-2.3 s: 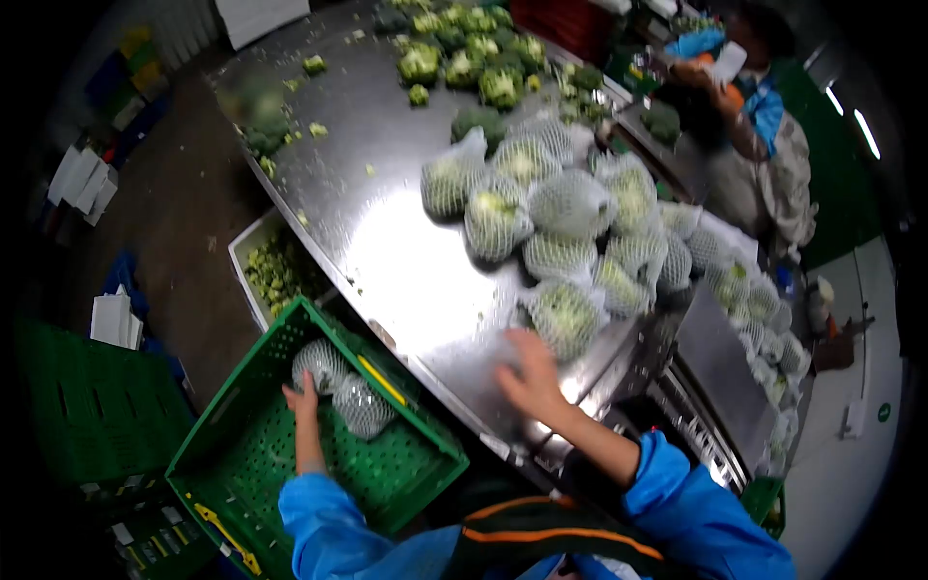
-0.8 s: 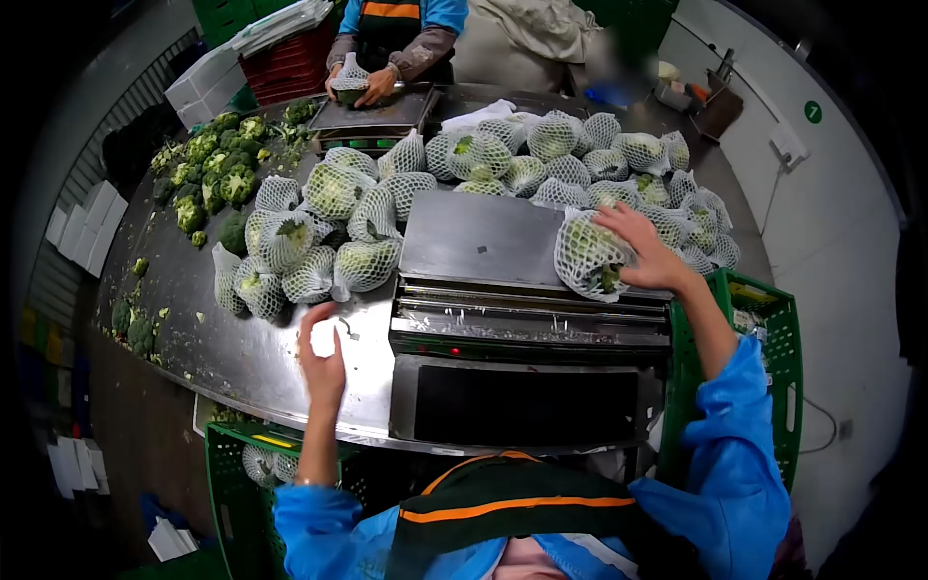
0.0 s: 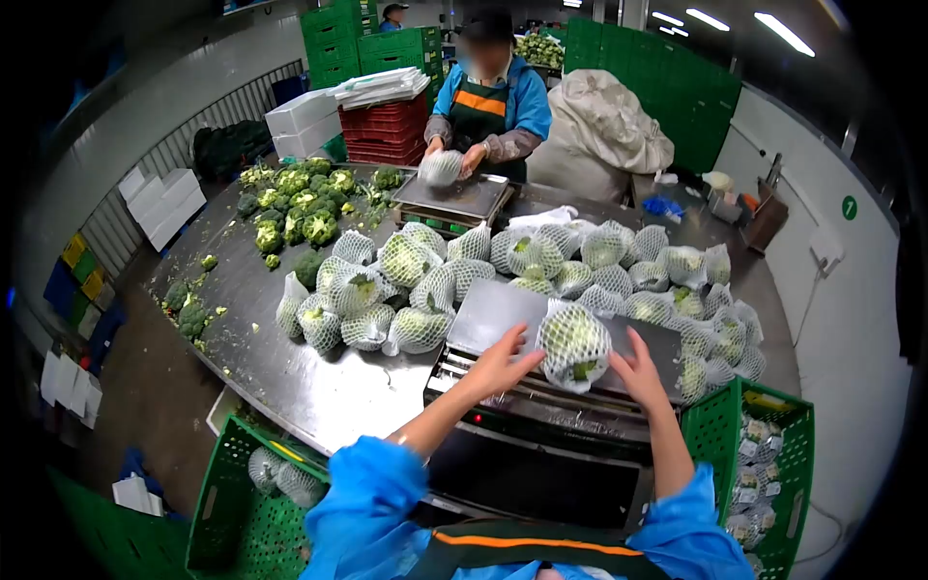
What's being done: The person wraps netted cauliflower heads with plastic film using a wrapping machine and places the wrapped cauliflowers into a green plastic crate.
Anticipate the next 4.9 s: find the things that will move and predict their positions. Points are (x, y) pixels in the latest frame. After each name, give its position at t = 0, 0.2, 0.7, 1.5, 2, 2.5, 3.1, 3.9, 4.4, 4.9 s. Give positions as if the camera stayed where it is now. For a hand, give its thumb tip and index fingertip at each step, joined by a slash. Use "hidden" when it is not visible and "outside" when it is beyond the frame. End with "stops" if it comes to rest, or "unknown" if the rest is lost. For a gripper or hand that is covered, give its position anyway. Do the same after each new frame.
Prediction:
netted cauliflower head: (573, 345) (573, 345) (573, 345) (573, 345) (574, 338) (537, 494) (515, 549) (276, 497) (318, 496) (312, 489)
netted cauliflower head: (418, 329) (418, 329) (418, 329) (418, 329) (418, 329) (418, 329) (418, 329) (418, 329) (420, 325) (591, 332)
left hand: (537, 360)/(519, 327) (471, 383)/(460, 370) (485, 385)/(466, 381) (462, 356)/(455, 376) (536, 345)/(571, 295) (462, 482)/(476, 484) (471, 518)/(475, 516) (286, 513)/(257, 487) (320, 500)/(309, 484) (369, 391)/(368, 374)
right hand: (616, 360)/(630, 338) (643, 422)/(656, 431) (618, 416)/(625, 421) (672, 434)/(674, 438) (598, 368)/(606, 321) (584, 527)/(576, 518) (555, 554)/(558, 550) (360, 372)/(353, 338) (382, 315)/(390, 301) (613, 365)/(595, 345)

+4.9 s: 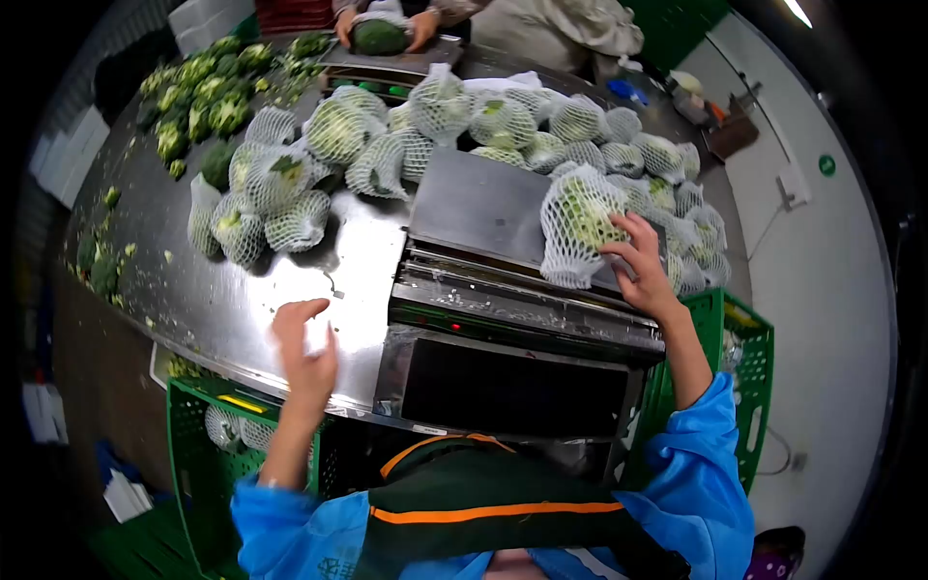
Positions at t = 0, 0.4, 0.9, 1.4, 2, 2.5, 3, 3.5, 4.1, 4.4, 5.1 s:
netted cauliflower head: (583, 220) (582, 223) (582, 223) (545, 424) (515, 446) (524, 454) (236, 487) (225, 470) stops
netted cauliflower head: (297, 222) (297, 222) (297, 222) (297, 222) (297, 222) (297, 222) (297, 222) (297, 239) (353, 253) (570, 227) (643, 227)
left hand: (328, 327)/(324, 305) (478, 284)/(464, 294) (539, 174)/(592, 149) (524, 418)/(524, 382) (391, 380)/(397, 403) (462, 418)/(469, 402) (230, 484)/(210, 504) (206, 454)/(189, 454) (285, 274)/(289, 234) (562, 219)/(532, 197) (525, 254)/(516, 285)
right hand: (627, 269)/(613, 245) (623, 327)/(626, 329) (614, 277)/(643, 219) (607, 427)/(591, 405) (618, 418)/(614, 429) (556, 422)/(494, 413) (274, 329)/(272, 280) (302, 256)/(308, 229) (386, 245)/(412, 210) (604, 200)/(598, 207) (711, 344)/(714, 346)

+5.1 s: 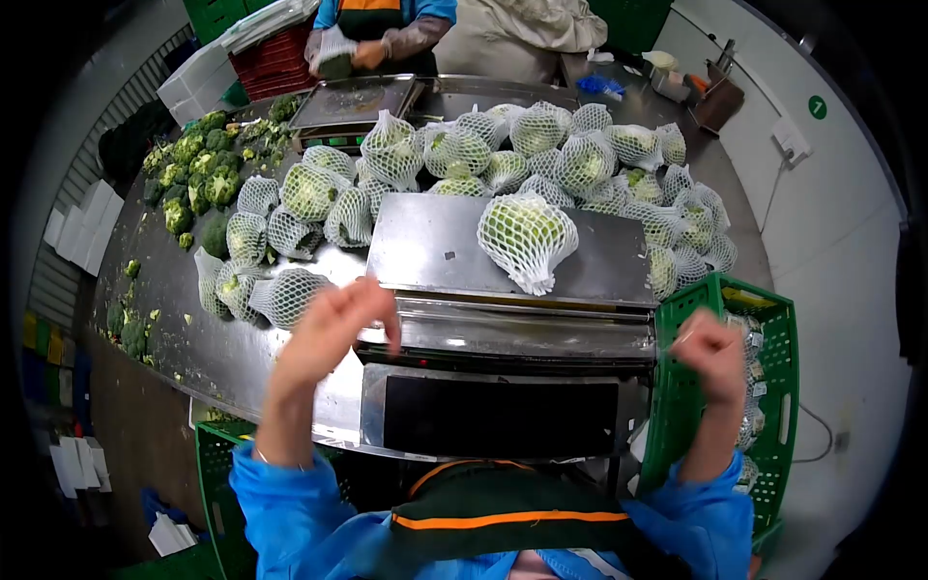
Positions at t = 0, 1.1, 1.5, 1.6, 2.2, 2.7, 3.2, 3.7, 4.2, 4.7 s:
netted cauliflower head: (526, 239) (494, 429) (485, 487) (491, 485) (262, 496) (301, 506) hidden hidden hidden hidden
netted cauliflower head: (291, 297) (291, 297) (291, 297) (291, 297) (291, 297) (287, 274) (522, 246) (528, 251) (528, 251) (520, 437)
left hand: (384, 296)/(391, 324) (425, 419)/(429, 416) (413, 466)/(421, 471) (458, 468)/(470, 464) (256, 521)/(225, 494) (305, 511)/(284, 523) (321, 346)/(310, 320) (424, 324)/(409, 330) (436, 215)/(476, 182) (457, 448)/(466, 397)
right hand: (675, 350)/(681, 350) (572, 436)/(567, 432) (562, 470)/(553, 475) (528, 470)/(526, 468) (275, 496)/(259, 456) (281, 288)/(280, 246) (542, 225)/(532, 231) (597, 336)/(607, 340) (594, 251)/(586, 213) (569, 454)/(556, 408)

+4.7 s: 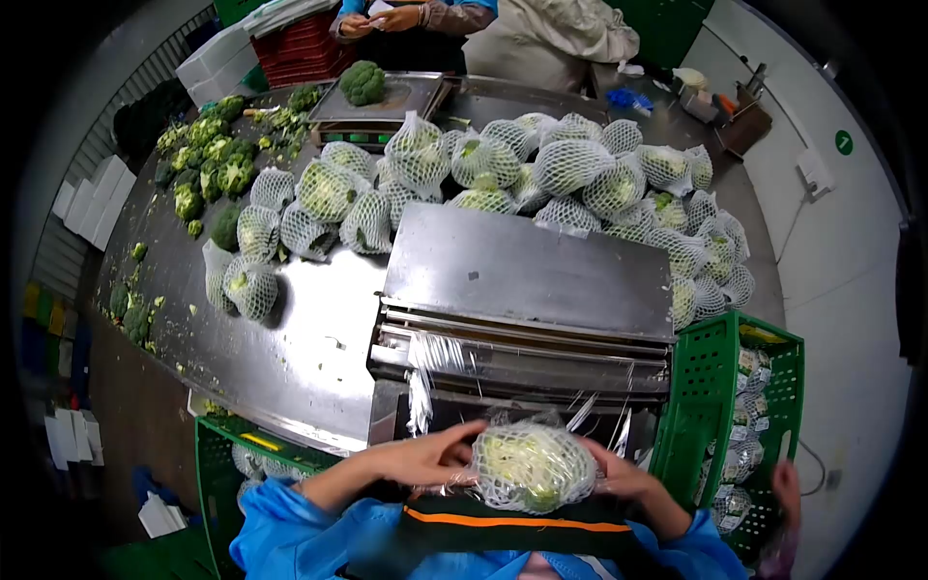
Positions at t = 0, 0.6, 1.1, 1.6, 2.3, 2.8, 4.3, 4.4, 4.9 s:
netted cauliflower head: (532, 465) (494, 482) (495, 506) (268, 529) (303, 519) stops
netted cauliflower head: (251, 287) (251, 287) (251, 287) (251, 287) (243, 289) (275, 281) (562, 269) (570, 280) (517, 468)
left hand: (471, 478)/(482, 425) (358, 436)/(363, 452) (435, 478)/(454, 452) (257, 532)/(254, 521) (274, 503)/(261, 514) (261, 501)/(251, 509) (515, 272)/(542, 211) (531, 306)/(545, 227) (434, 493)/(441, 493)
right hand: (579, 486)/(570, 439) (616, 449)/(608, 462) (521, 447)/(480, 444) (257, 471)/(258, 460) (241, 313)/(243, 258) (269, 294)/(281, 254) (586, 312)/(604, 252) (594, 329)/(607, 268) (587, 496)/(579, 494)

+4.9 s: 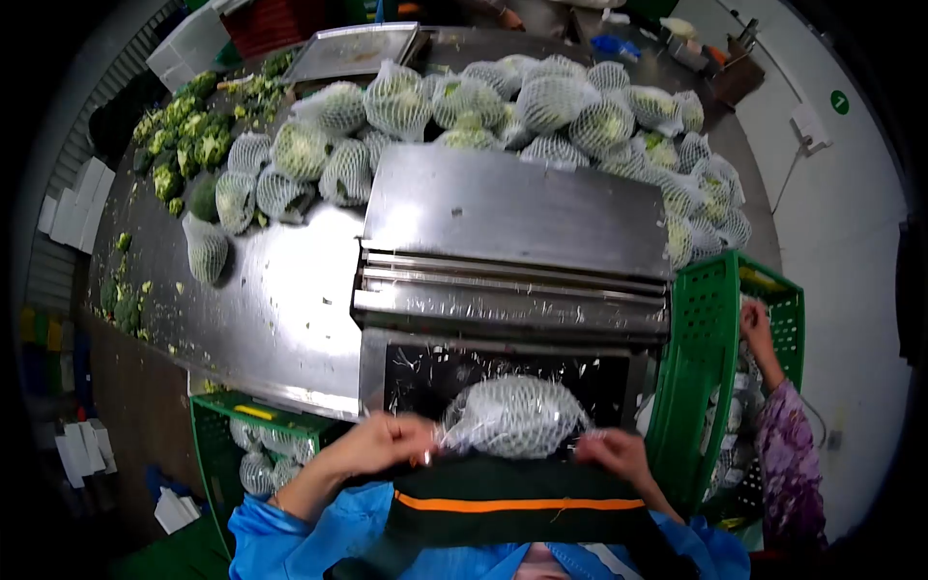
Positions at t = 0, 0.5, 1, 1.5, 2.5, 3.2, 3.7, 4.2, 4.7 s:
netted cauliflower head: (515, 416) (497, 462) (353, 444) (263, 517) stops
netted cauliflower head: (206, 251) (206, 251) (206, 251) (206, 251) (301, 311) (505, 209) (505, 209) (537, 278) (505, 423)
left hand: (428, 448)/(436, 447) (436, 441)/(443, 445) (329, 497)/(278, 428) (265, 503)/(261, 534) (274, 317)/(269, 299) (407, 297)/(381, 293) (286, 117)/(321, 130) (479, 296)/(493, 230) (407, 418)/(419, 422)
right hand: (591, 445)/(582, 443) (581, 444)/(568, 451) (414, 394)/(374, 393) (226, 300)/(208, 274) (288, 305)/(293, 257) (620, 306)/(639, 314) (734, 184)/(721, 180) (581, 294)/(582, 234) (589, 428)/(582, 424)

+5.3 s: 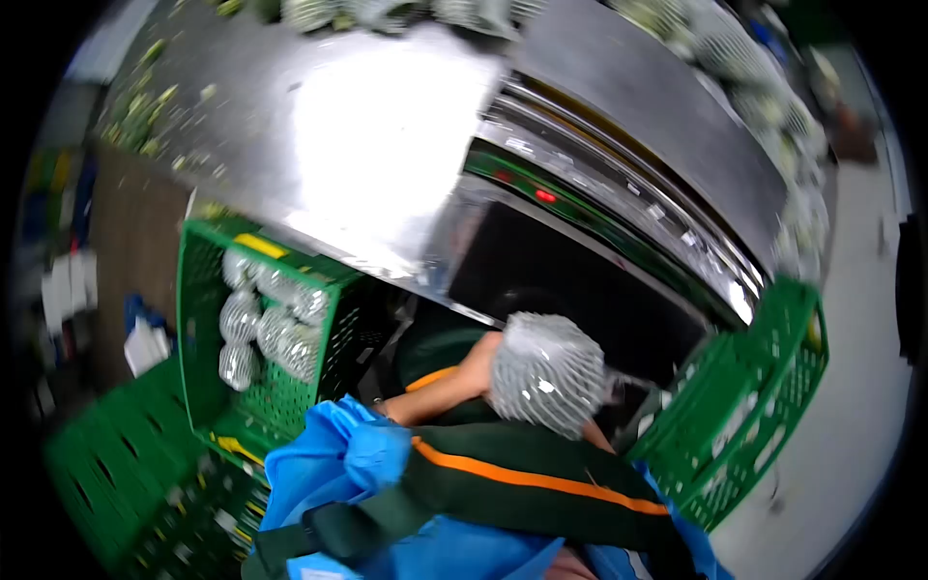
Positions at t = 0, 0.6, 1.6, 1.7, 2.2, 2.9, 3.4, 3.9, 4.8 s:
netted cauliflower head: (547, 373) (208, 387) (264, 378) stops
netted cauliflower head: outside outside (350, 28) (332, 71) outside (738, 120) (738, 120) (750, 209) (546, 365)
left hand: (531, 363)/(538, 352) (233, 387)/(196, 396) (174, 335)/(150, 339) (191, 221)/(159, 213) (249, 59)/outside (562, 154)/(522, 138) unknown
right hand: (597, 370)/(588, 361) (295, 367)/(268, 300) (359, 67)/(334, 45) (339, 52)/(326, 14) outside (733, 278)/(737, 295) (881, 236)/(879, 221) (732, 284)/(738, 212) (608, 377)/(592, 378)

